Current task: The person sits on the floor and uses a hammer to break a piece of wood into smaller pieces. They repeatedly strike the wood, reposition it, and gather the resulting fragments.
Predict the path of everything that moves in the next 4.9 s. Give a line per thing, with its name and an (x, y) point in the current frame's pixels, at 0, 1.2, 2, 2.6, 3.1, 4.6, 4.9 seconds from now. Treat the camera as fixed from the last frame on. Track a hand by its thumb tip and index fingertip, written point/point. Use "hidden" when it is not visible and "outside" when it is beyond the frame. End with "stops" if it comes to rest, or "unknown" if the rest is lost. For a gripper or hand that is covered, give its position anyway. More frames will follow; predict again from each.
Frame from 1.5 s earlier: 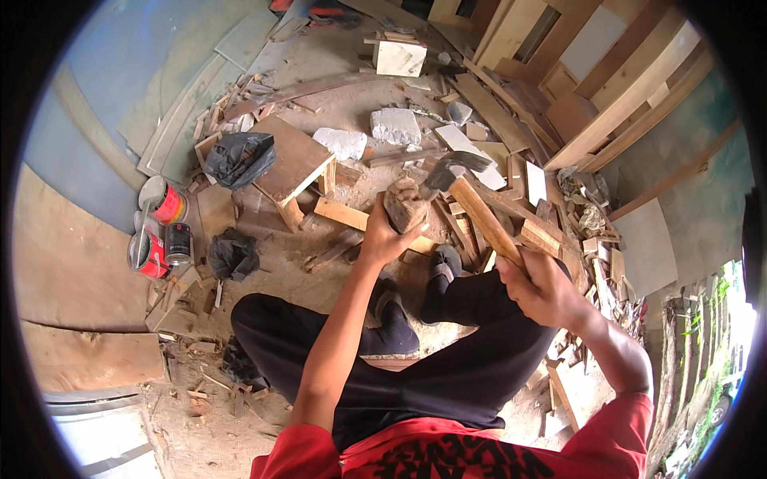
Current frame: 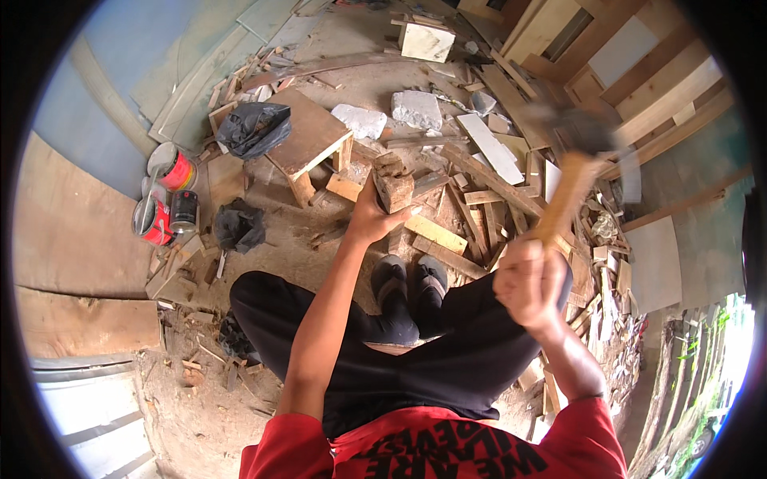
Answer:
claw hammer with wooden handle: (561, 206) (475, 216) (454, 222) (497, 201) (480, 210) (439, 231) (484, 219)
thick wooden beam with split end: (393, 194) (394, 194) (370, 191) (355, 188) (381, 193) (374, 187) (341, 176)
left hand: (411, 210)/(395, 171) (412, 213)/(400, 175) (384, 211)/(379, 179) (372, 202)/(366, 177) (394, 217)/(390, 176) (384, 203)/(377, 170) (359, 176)/(337, 155)
right hand: (511, 252)/(506, 267) (472, 261)/(476, 271) (456, 264)/(462, 272) (483, 254)/(479, 268) (467, 257)/(473, 264) (442, 267)/(442, 278) (463, 254)/(460, 276)

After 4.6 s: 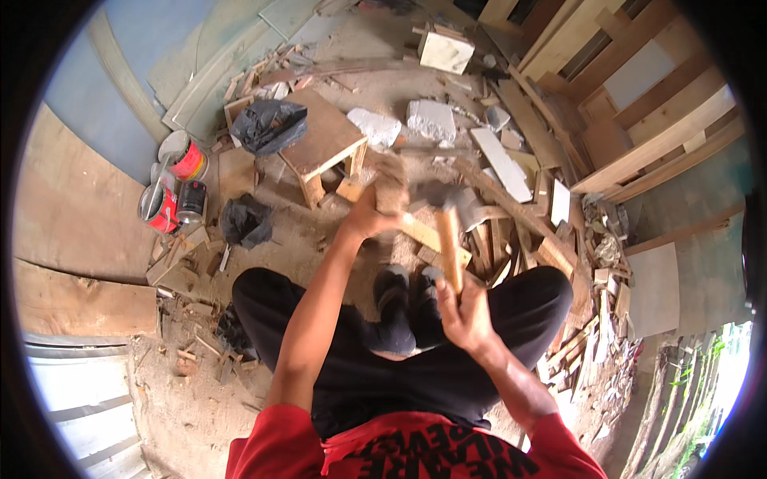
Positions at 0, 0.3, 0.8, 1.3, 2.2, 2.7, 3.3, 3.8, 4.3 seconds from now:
claw hammer with wooden handle: (451, 248) (496, 240) (440, 249) (412, 252) (342, 190) (343, 184) (318, 172) (368, 170) (447, 182)
thick wooden beam with split end: (389, 198) (358, 183) (305, 181) (289, 214) (294, 212) (287, 202) (285, 201) (293, 199) (278, 181)
left hand: (397, 215)/(394, 181) (375, 185)/(354, 162) (316, 161)/(299, 148) (297, 197)/(288, 202) (311, 204)/(291, 212) (302, 188)/(281, 198) (303, 185)/(282, 192) (304, 189)/(286, 200) (283, 173)/(261, 169)
right hand: (450, 284)/(448, 294) (472, 272)/(466, 294) (434, 275)/(434, 302) (412, 274)/(418, 297) (340, 207)/(350, 202) (343, 205)/(355, 208) (320, 191)/(332, 193) (370, 194)/(382, 209) (446, 209)/(443, 237)

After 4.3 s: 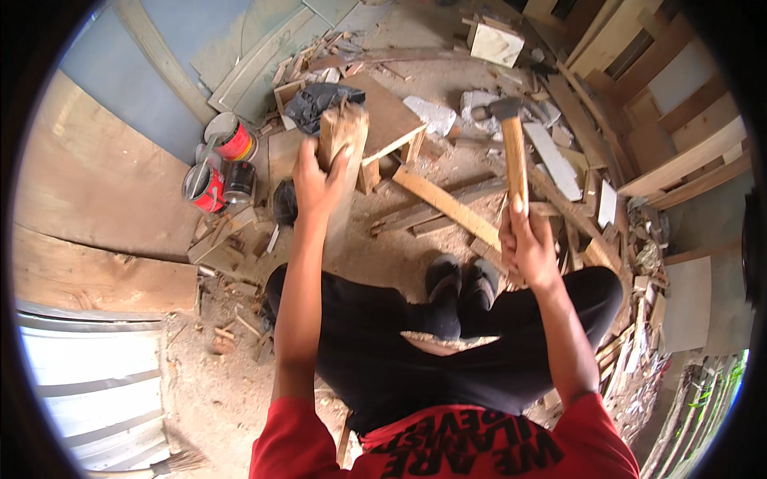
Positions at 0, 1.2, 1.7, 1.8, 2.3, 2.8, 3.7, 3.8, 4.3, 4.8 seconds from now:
claw hammer with wooden handle: (516, 174) (535, 197) (585, 204) (576, 201) (526, 252) (578, 242) (655, 332) (541, 265) (509, 266) (540, 294)
thick wooden beam with split end: (340, 162) (447, 167) (442, 168) (448, 173) (455, 179) (450, 185) (452, 192) (455, 192) (450, 197) (425, 177)
left hand: (347, 154)/(323, 149) (456, 183)/(453, 160) (451, 187)/(448, 158) (454, 193)/(451, 162) (460, 197)/(458, 166) (456, 202)/(454, 172) (456, 210)/(458, 177) (453, 209)/(456, 177) (453, 213)/(457, 180) (433, 199)/(437, 169)
right hand: (515, 201)/(509, 229) (545, 240)/(541, 250) (563, 248)/(557, 259) (558, 249)/(551, 256) (529, 285)/(535, 277) (558, 288)/(543, 295) (611, 330)/(564, 328) (541, 305)/(517, 323) (521, 306)/(500, 315) (537, 324)/(510, 342)

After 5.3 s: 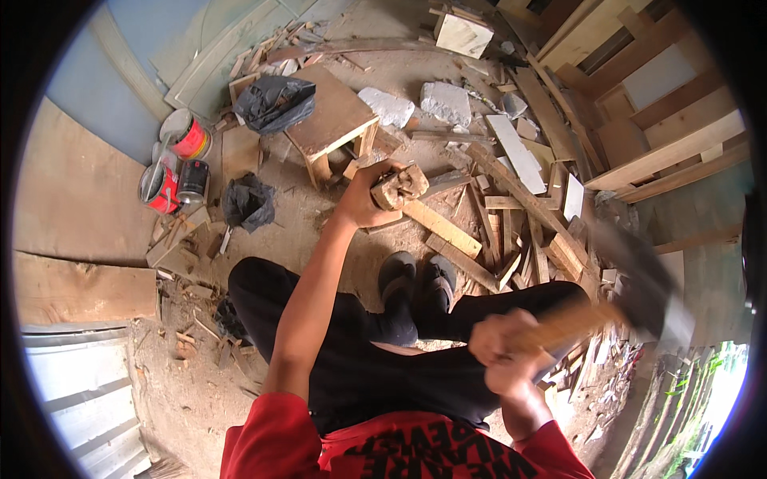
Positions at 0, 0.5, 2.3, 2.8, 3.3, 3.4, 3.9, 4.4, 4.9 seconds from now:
claw hammer with wooden handle: (569, 326) (476, 295) (444, 254) (487, 258) (458, 272) (467, 276) (468, 265) (432, 258) (405, 216)
thick wooden beam with split end: (398, 189) (390, 185) (393, 176) (357, 160) (386, 172) (378, 170) (338, 173) (294, 190) (306, 182)
left hand: (401, 210)/(405, 176) (396, 205)/(398, 173) (396, 195)/(397, 165) (369, 169)/(368, 146) (401, 187)/(384, 152) (395, 185)/(379, 154) (346, 167)/(339, 133) (298, 143)/(286, 151) (313, 163)/(295, 181)
right hand: (503, 329)/(481, 346) (467, 322)/(452, 334) (460, 301)/(435, 308) (475, 287)/(449, 301) (460, 301)/(434, 318) (461, 304)/(437, 318) (467, 297)/(438, 306) (431, 292)/(415, 304) (398, 247)/(407, 247)

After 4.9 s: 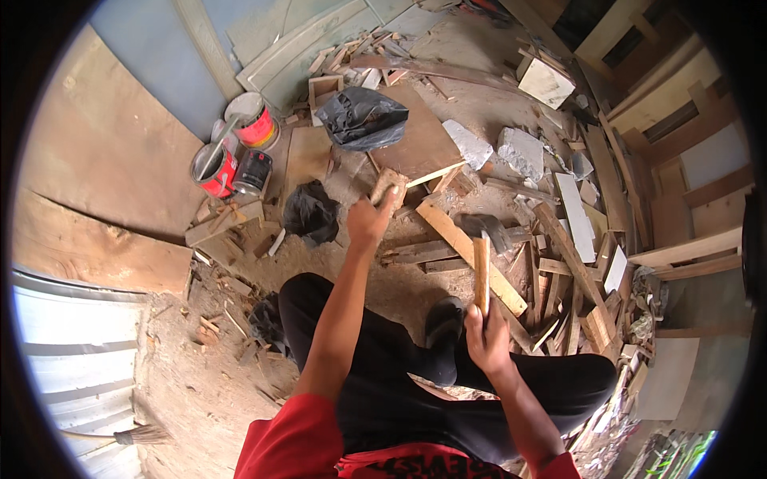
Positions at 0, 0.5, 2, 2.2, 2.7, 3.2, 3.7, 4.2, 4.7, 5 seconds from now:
claw hammer with wooden handle: (482, 278) (425, 205) (436, 195) (420, 189) (424, 191) (416, 185) (469, 210) (510, 255) (481, 310) (467, 312)
thick wooden beam with split end: (379, 206) (378, 203) (377, 200) (378, 198) (381, 196) (376, 200) (377, 205) (389, 171) (412, 235) (404, 233)
left hand: (392, 190)/(366, 201) (394, 192)/(371, 206) (393, 189)/(372, 203) (392, 187)/(372, 201) (391, 186)/(371, 204) (382, 185)/(367, 204) (390, 195)/(370, 205) (422, 186)/(373, 169) (427, 247)/(411, 216) (416, 246)/(405, 221)
right hand: (469, 307)/(476, 307) (431, 221)/(443, 217) (429, 211)/(438, 207) (425, 207)/(436, 207) (431, 208)/(439, 209) (418, 206)/(427, 203) (457, 236)/(464, 248) (494, 317)/(495, 310) (476, 349)/(466, 352) (462, 349)/(457, 348)

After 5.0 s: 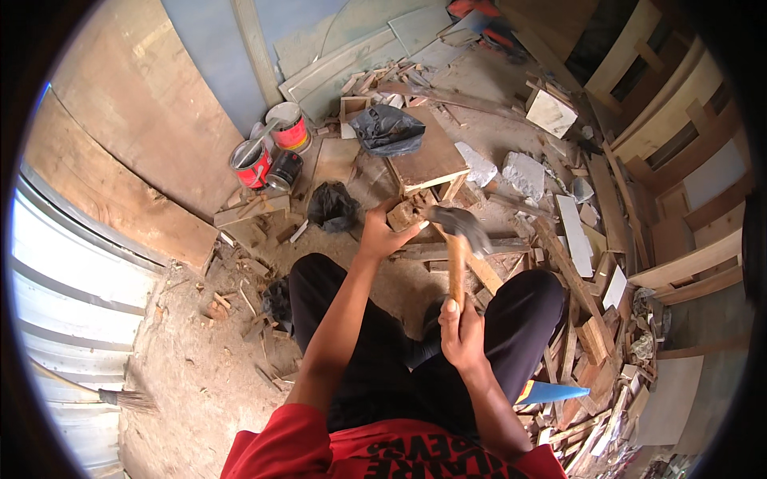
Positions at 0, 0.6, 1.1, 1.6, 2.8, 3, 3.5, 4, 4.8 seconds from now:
claw hammer with wooden handle: (457, 273) (505, 284) (460, 290) (508, 269) (469, 297) (471, 300) (457, 300) (453, 304) (457, 300)
thick wooden beam with split end: (409, 213) (400, 207) (414, 217) (390, 210) (409, 201) (431, 215) (430, 227) stops
left hand: (418, 224)/(410, 204) (412, 220)/(404, 202) (420, 234)/(411, 202) (400, 227)/(390, 199) (424, 226)/(396, 193) (434, 236)/(413, 203) (421, 246)/(415, 219) (417, 251)/(414, 224) (421, 245)/(415, 219)
right hand: (451, 303)/(448, 310) (484, 316)/(470, 329) (449, 316)/(438, 326) (493, 309)/(463, 328) (463, 314)/(445, 325) (462, 316)/(448, 322) (464, 322)/(449, 329) (462, 330)/(446, 338) (466, 324)/(453, 333)

